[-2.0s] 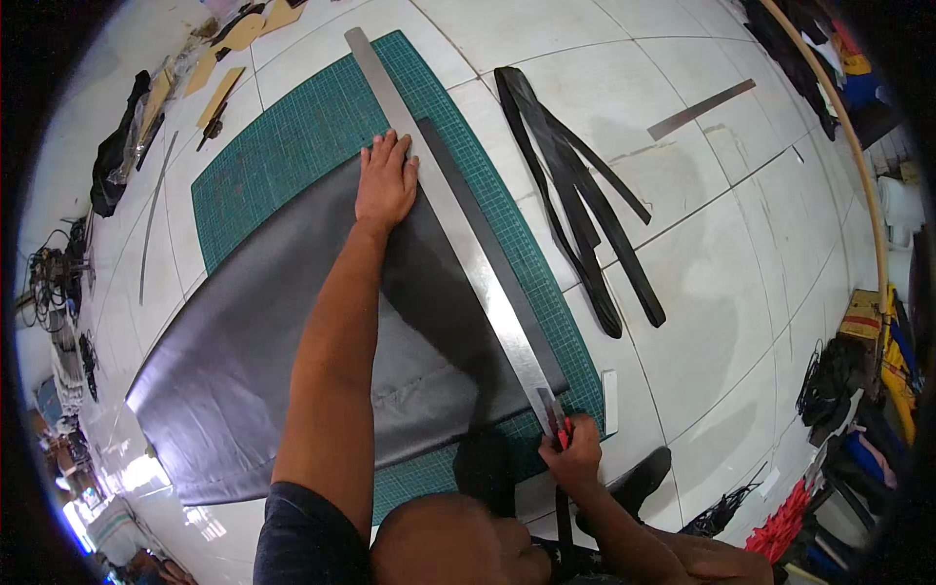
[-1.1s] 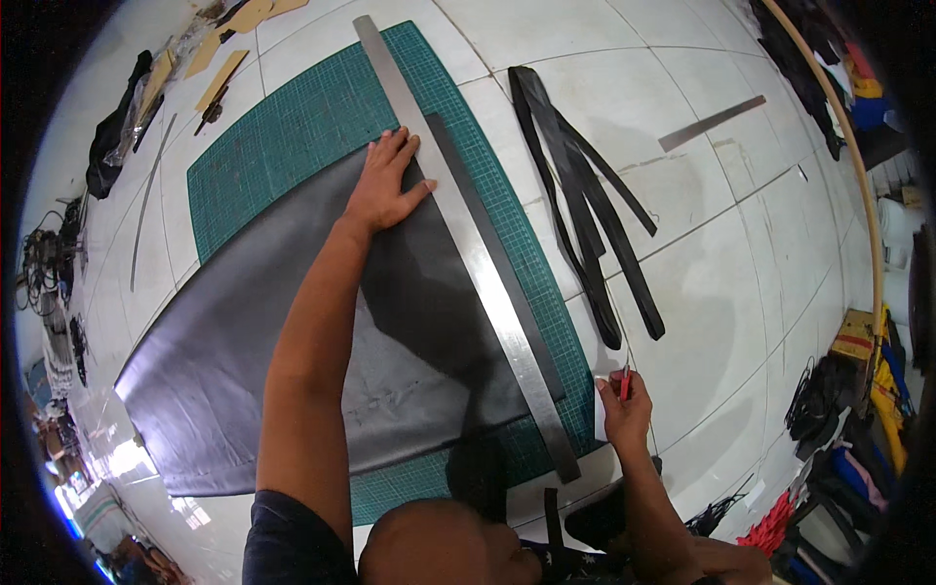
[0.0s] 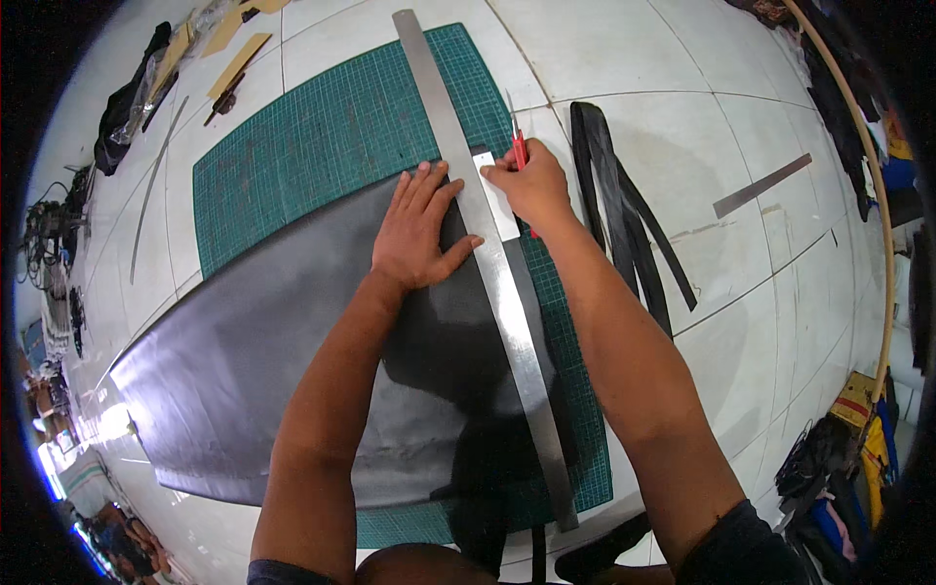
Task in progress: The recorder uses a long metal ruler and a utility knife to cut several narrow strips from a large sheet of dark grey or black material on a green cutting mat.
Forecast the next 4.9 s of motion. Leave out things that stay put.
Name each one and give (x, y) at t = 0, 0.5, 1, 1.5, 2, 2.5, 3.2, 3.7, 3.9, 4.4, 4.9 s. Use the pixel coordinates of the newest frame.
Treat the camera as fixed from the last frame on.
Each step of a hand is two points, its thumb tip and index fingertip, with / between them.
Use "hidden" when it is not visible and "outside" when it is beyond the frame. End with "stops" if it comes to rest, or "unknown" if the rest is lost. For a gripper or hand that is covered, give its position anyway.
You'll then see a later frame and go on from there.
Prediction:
long metal ruler: (495, 268) (498, 268) (507, 322) (497, 323) (503, 316) (507, 325) (507, 309) (507, 314) (513, 313) (523, 343) (517, 318)
red utility knife: (519, 149) (519, 154) (571, 347) (589, 445) (598, 450) (619, 378) (481, 167) (490, 204) (528, 292) (582, 496) (590, 320)
small white template strip: (496, 196) (504, 201) (558, 381) (577, 470) (587, 475) hidden hidden hidden hidden (608, 478) (608, 478)
right hand: (484, 169)/(510, 164) (487, 174)/(511, 168) (543, 362)/(565, 345) (565, 454)/(580, 443) (575, 459)/(590, 448) (602, 396)/(621, 363) (475, 201)/(498, 187) (491, 245)/(508, 220) (531, 336)/(545, 313) (584, 526)/(595, 514) (591, 358)/(606, 344)

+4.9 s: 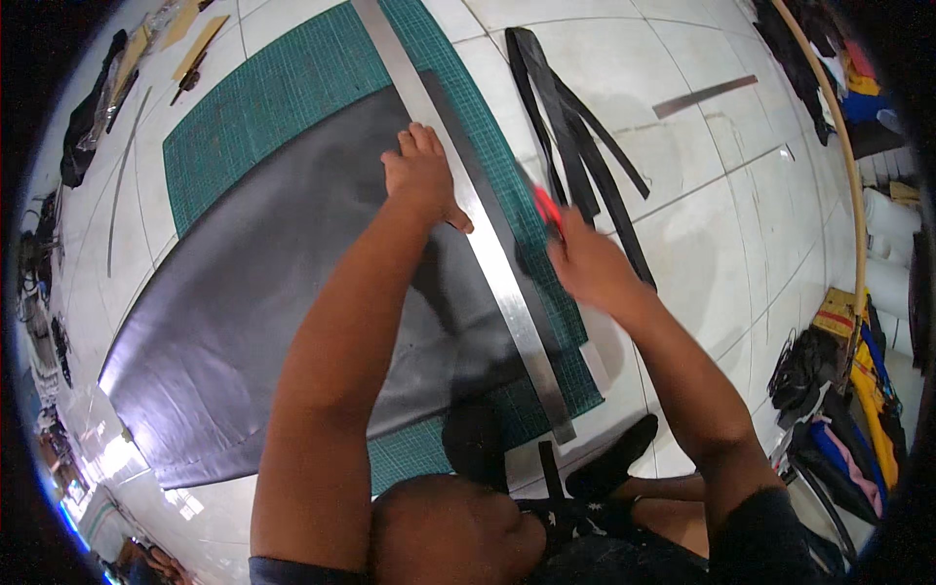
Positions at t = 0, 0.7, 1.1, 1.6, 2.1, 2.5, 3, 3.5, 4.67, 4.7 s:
long metal ruler: (477, 219) (471, 215) (476, 237) (465, 233) (478, 217) (474, 217) (475, 240) (477, 225) (474, 236) (474, 235)
red utility knife: (546, 206) (423, 78) (514, 269) (579, 365) (435, 75) (425, 74) (546, 346) (536, 211) (531, 307) (542, 334)
left hand: (462, 230)/(423, 127) (456, 238)/(428, 136) (456, 230)/(420, 123) (443, 228)/(408, 125) (463, 233)/(436, 135) (460, 234)/(429, 131) (452, 223)/(418, 123) (458, 231)/(423, 127) (453, 227)/(420, 124) (451, 226)/(419, 123)
right hand: (552, 241)/(566, 229) (427, 126)/(440, 108) (524, 311)/(533, 287) (592, 401)/(600, 381) (432, 116)/(455, 94) (435, 114)/(448, 115) (555, 383)/(563, 363) (542, 246)/(557, 233) (542, 348)/(554, 323) (552, 371)/(563, 347)

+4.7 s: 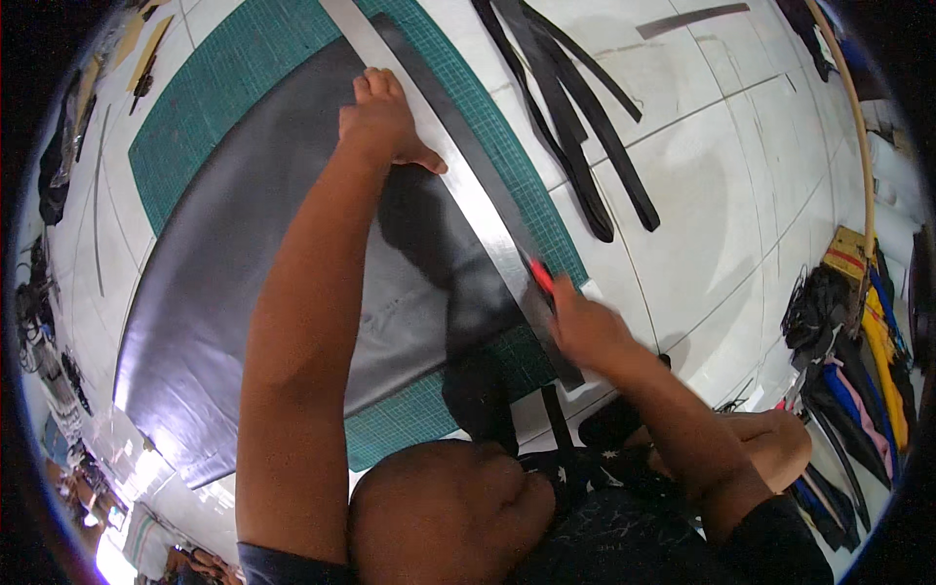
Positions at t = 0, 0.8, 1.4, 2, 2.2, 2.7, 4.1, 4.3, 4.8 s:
long metal ruler: (459, 178) (455, 160) (456, 177) (445, 173) (430, 163) (411, 165) (435, 153) (426, 136) (425, 137)
red utility knife: (541, 276) (391, 25) (432, 94) (635, 329) (620, 339) (603, 347) (594, 346) (556, 330) (549, 340)
narrow black leather strip: hidden hidden hidden (477, 161) (477, 161) (461, 157) (574, 99) stops
left hand: (431, 172)/(384, 72) (438, 182)/(396, 84) (440, 173)/(390, 75) (423, 163)/(377, 67) (414, 97)/(379, 79) (376, 23)/(373, 10) (391, 50)/(360, 36) (385, 70)/(346, 44) (391, 80)/(351, 48)
right hand: (554, 316)/(565, 289) (393, 67)/(422, 41) (446, 133)/(459, 108) (624, 363)/(633, 352) (612, 363)/(622, 351) (598, 367)/(605, 356) (570, 369)/(591, 354) (539, 358)/(564, 335) (539, 360)/(556, 340)

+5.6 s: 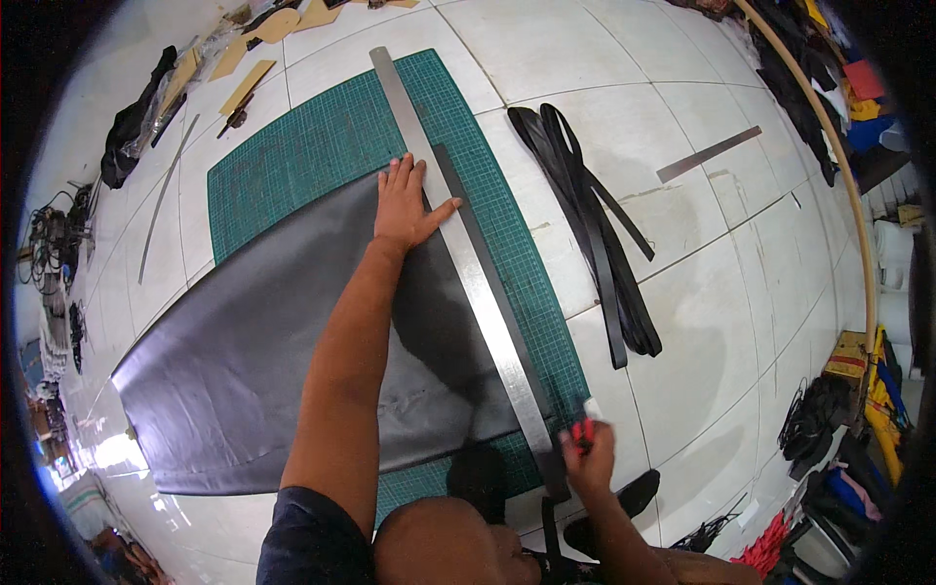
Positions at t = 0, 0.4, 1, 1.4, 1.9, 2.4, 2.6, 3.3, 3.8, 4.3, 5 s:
long metal ruler: (467, 260) (470, 265) (470, 255) (466, 255) (462, 256) (474, 280) (473, 290) (477, 312) (480, 314) stops
red utility knife: (582, 433) (604, 407) (506, 160) (470, 141) (469, 142) (482, 181) (535, 311) (574, 408) (575, 411) (561, 475) (555, 478)
small white template strip: (592, 409) (584, 436) (485, 208) (456, 189) (456, 190) (474, 232) (520, 348) (552, 434) stops
left hand: (452, 201)/(417, 160) (440, 193)/(416, 163) (433, 190)/(420, 164) unknown
right hand: (559, 440)/(579, 425) (584, 414)/(602, 411) (474, 183)/(500, 173) (442, 168)/(468, 158) (440, 169)/(466, 158) (459, 212)/(488, 200) (509, 329)/(536, 318) (545, 421)/(566, 412) (546, 423)/(568, 415) (539, 489)/(566, 479) (539, 491)/(560, 476)

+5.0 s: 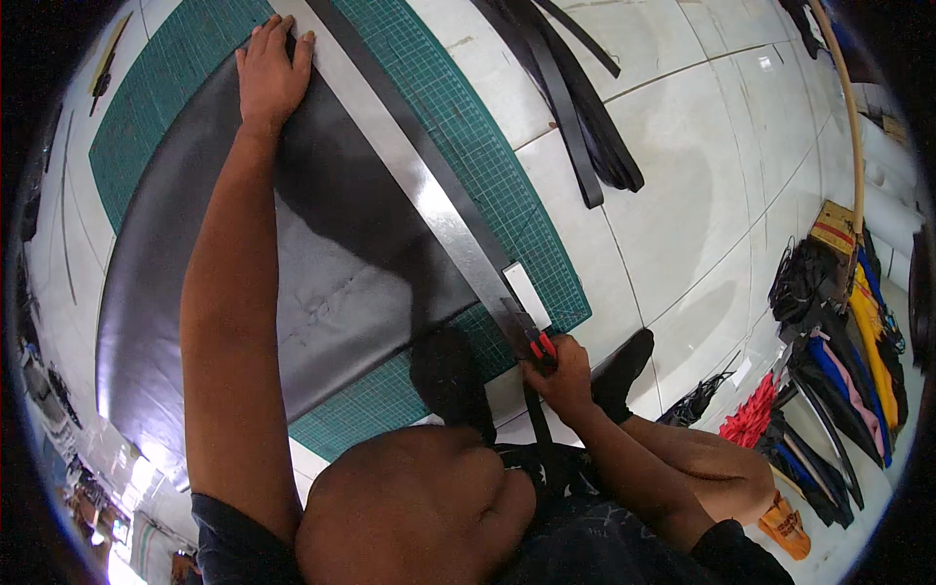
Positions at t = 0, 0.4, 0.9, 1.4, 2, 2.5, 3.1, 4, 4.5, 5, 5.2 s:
long metal ruler: (414, 175) (414, 180) (415, 181) (403, 166) (399, 142) (395, 140) (394, 139) (404, 157) (397, 135) (397, 128) (393, 142)
red utility knife: (540, 348) (558, 268) (548, 268) (546, 267) (530, 142) (332, 14) (335, 28) (555, 310) (334, 2) outside (340, 38)
small white template strip: (526, 295) (521, 294) (519, 296) (518, 297) (571, 285) stops
left hand: (308, 35)/(288, 13) (317, 41)/(286, 12) (327, 93)/(287, 14) (334, 93)/(287, 15) (380, 138)/(326, 52) (381, 156)/(339, 56) (382, 157)/(337, 55) (374, 149)/(317, 47) (382, 153)/(335, 50) (387, 151)/(336, 50) (379, 154)/(327, 51)
right hand: (524, 366)/(545, 346) (521, 282)/(547, 267) (510, 287)/(538, 271) (513, 285)/(538, 272) (520, 167)/(531, 146) (340, 48)/(363, 32) (343, 60)/(362, 40) (567, 343)/(577, 323) (337, 36)/(364, 16) (323, 36)/(347, 17) (351, 73)/(367, 47)

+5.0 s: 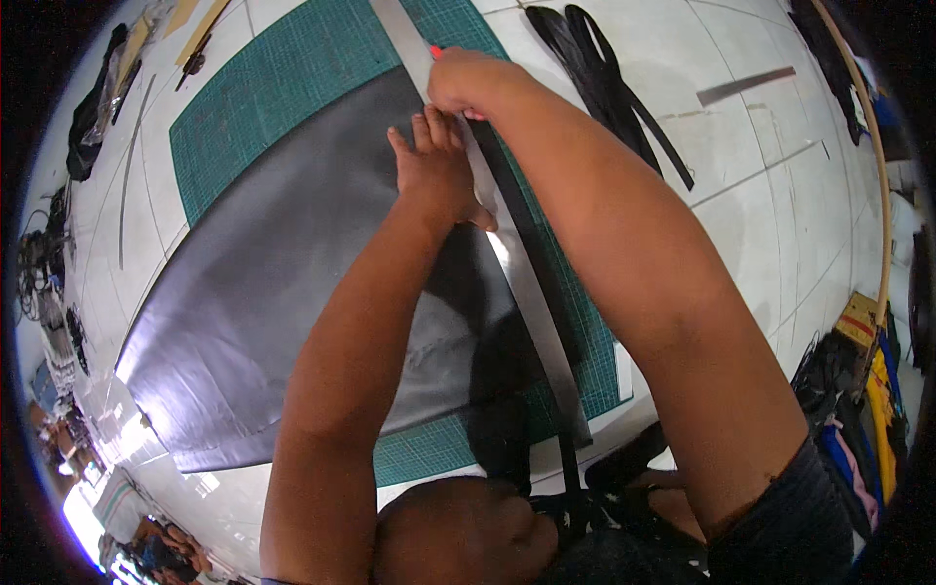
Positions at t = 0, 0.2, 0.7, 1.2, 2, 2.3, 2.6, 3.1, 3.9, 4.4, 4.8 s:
long metal ruler: (494, 208) (489, 218) (503, 236) (497, 216) (498, 220) (499, 226) (489, 233) (498, 214) (490, 228) (483, 221) (465, 208)
red utility knife: (437, 54) (457, 109) (590, 399) (532, 147) (474, 123) (573, 354) (613, 355) (447, 60) (520, 245) (629, 397) (610, 399)
left hand: (482, 227)/(448, 117) (474, 228)/(439, 116) (479, 221)/(440, 105) (479, 226)/(442, 115) (480, 223)/(444, 114) (479, 229)/(441, 112) (473, 218)/(435, 110) (481, 232)/(445, 122) (475, 230)/(436, 112) (473, 218)/(433, 107) (432, 66)/(419, 44)
right hand: (440, 101)/(461, 85) (464, 148)/(478, 123) (594, 427)/(603, 410) (543, 193)/(557, 174) (479, 162)/(495, 138) (577, 394)/(586, 368) (615, 392)/(626, 371) (449, 100)/(473, 84) (533, 292)/(546, 258) (620, 431)/(631, 418) (602, 413)/(612, 402)

